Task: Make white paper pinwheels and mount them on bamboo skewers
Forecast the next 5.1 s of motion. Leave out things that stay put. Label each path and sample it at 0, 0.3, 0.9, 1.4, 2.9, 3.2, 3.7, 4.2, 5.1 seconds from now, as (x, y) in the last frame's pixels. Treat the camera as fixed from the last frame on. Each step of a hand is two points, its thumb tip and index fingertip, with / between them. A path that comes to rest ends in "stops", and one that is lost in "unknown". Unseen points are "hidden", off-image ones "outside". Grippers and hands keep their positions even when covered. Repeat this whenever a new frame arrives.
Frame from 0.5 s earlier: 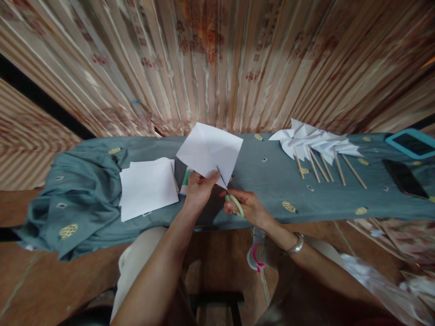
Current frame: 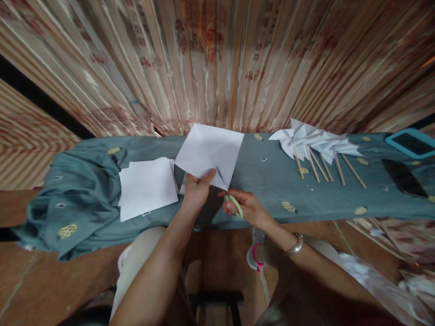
creased white paper square: (211, 154) (213, 154) (213, 152) (217, 156) (218, 156) (217, 156) (218, 157) (206, 153) (240, 162)
scissors with light green handles: (229, 195) (230, 194) (230, 193) (232, 193) (232, 192) (232, 192) (232, 192) (258, 185) (272, 163)
left hand: (216, 170)/(213, 169) (218, 171)/(213, 168) (218, 171)/(214, 168) (221, 174)/(216, 171) (222, 176)/(218, 174) (222, 175)/(218, 176) (222, 176)/(218, 176) (210, 172)/(206, 173) (230, 182)/(220, 173)
right hand: (224, 205)/(218, 200) (227, 205)/(220, 199) (227, 204)/(220, 199) (227, 202)/(224, 199) (225, 200)/(224, 201) (226, 200)/(225, 202) (226, 199)/(222, 202) (255, 187)/(248, 190) (256, 164)/(261, 166)

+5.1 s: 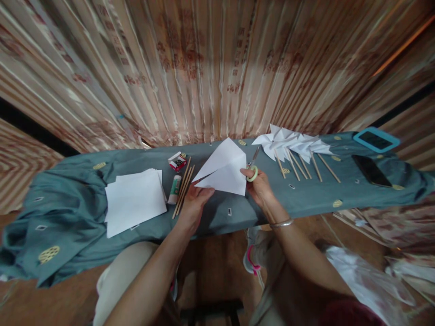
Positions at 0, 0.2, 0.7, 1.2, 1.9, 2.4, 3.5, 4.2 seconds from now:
creased white paper square: (224, 168) (216, 174) (179, 166) (183, 165) stops
scissors with light green handles: (252, 168) (243, 172) (223, 199) (218, 206) (217, 205) stops
left hand: (214, 189)/(205, 180) (214, 186)/(208, 182) (181, 173)/(175, 169) (186, 174)/(182, 172) (187, 175)/(182, 174) (187, 175)/(183, 174) (200, 182)/(186, 169) (198, 182)/(185, 168)
right hand: (239, 170)/(244, 171) (230, 172)/(233, 174) (222, 203)/(213, 203) (216, 216)/(208, 212) (216, 215)/(208, 212) (216, 215)/(208, 212) (212, 216)/(206, 213) (210, 218)/(207, 212)

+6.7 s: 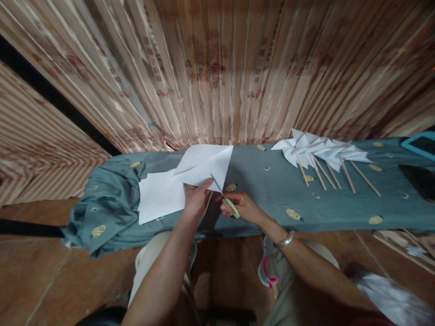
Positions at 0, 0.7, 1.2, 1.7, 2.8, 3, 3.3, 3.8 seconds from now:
creased white paper square: (205, 165) (209, 163) (209, 164) (210, 164) (212, 166) stops
left hand: (215, 178)/(210, 172) (218, 179)/(214, 176) (218, 180)/(214, 178) (218, 181)/(215, 178) (221, 183)/(217, 180) stops

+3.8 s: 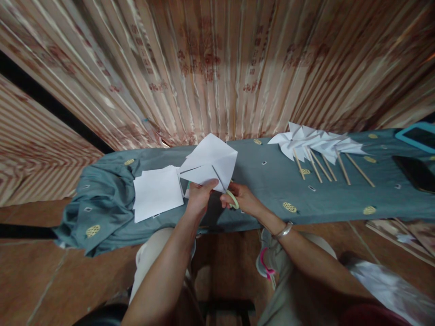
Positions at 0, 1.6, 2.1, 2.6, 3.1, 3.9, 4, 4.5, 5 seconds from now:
creased white paper square: (210, 161) (227, 181) (229, 180) (225, 171) (221, 171) (199, 161) (201, 162) (203, 162) (204, 159)
scissors with light green handles: (227, 190) (258, 170) (257, 173) (251, 172) (249, 172) (229, 201) stops
left hand: (219, 181)/(215, 177) (221, 198)/(221, 192) (221, 187)/(219, 186) (232, 186)/(224, 180) (224, 183)/(213, 172) (210, 173)/(200, 163) (211, 174)/(202, 164) (213, 176)/(204, 165) (217, 182)/(214, 184)
right hand: (218, 199)/(218, 195) (245, 177)/(247, 168) (243, 178)/(244, 173) (238, 172)/(239, 169) (237, 172)/(235, 172) (223, 211)/(222, 210) (223, 210)/(222, 209) stops

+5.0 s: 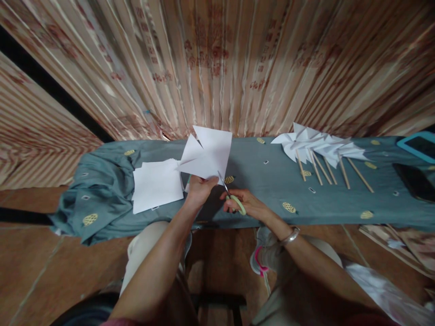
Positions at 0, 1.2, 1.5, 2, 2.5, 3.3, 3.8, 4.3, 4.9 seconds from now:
creased white paper square: (207, 154) (207, 152) (209, 154) (209, 154) (211, 156) (213, 158) (214, 159) stops

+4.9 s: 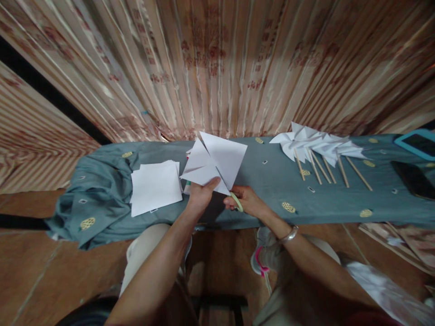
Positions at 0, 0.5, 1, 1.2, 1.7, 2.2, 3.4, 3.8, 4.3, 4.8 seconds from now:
creased white paper square: (214, 160) (214, 161) (213, 161) (213, 161) (200, 158) (229, 182) (195, 161) stops
scissors with light green handles: (230, 192) (230, 191) (230, 191) (230, 192) (242, 197) (258, 175) (231, 201) (229, 199) stops
left hand: (219, 179)/(213, 173) (220, 178)/(214, 174) (219, 178)/(213, 173) (220, 178)/(213, 173) (206, 173)/(197, 161) (222, 197)/(220, 189) (201, 172)/(195, 159) (204, 173)/(197, 161) stops
right hand: (221, 203)/(223, 199) (221, 203)/(224, 200) (220, 203)/(225, 201) (220, 202)/(226, 202) (237, 207)/(235, 204) (245, 179)/(247, 180) (229, 208)/(221, 209) (227, 205)/(219, 206) stops

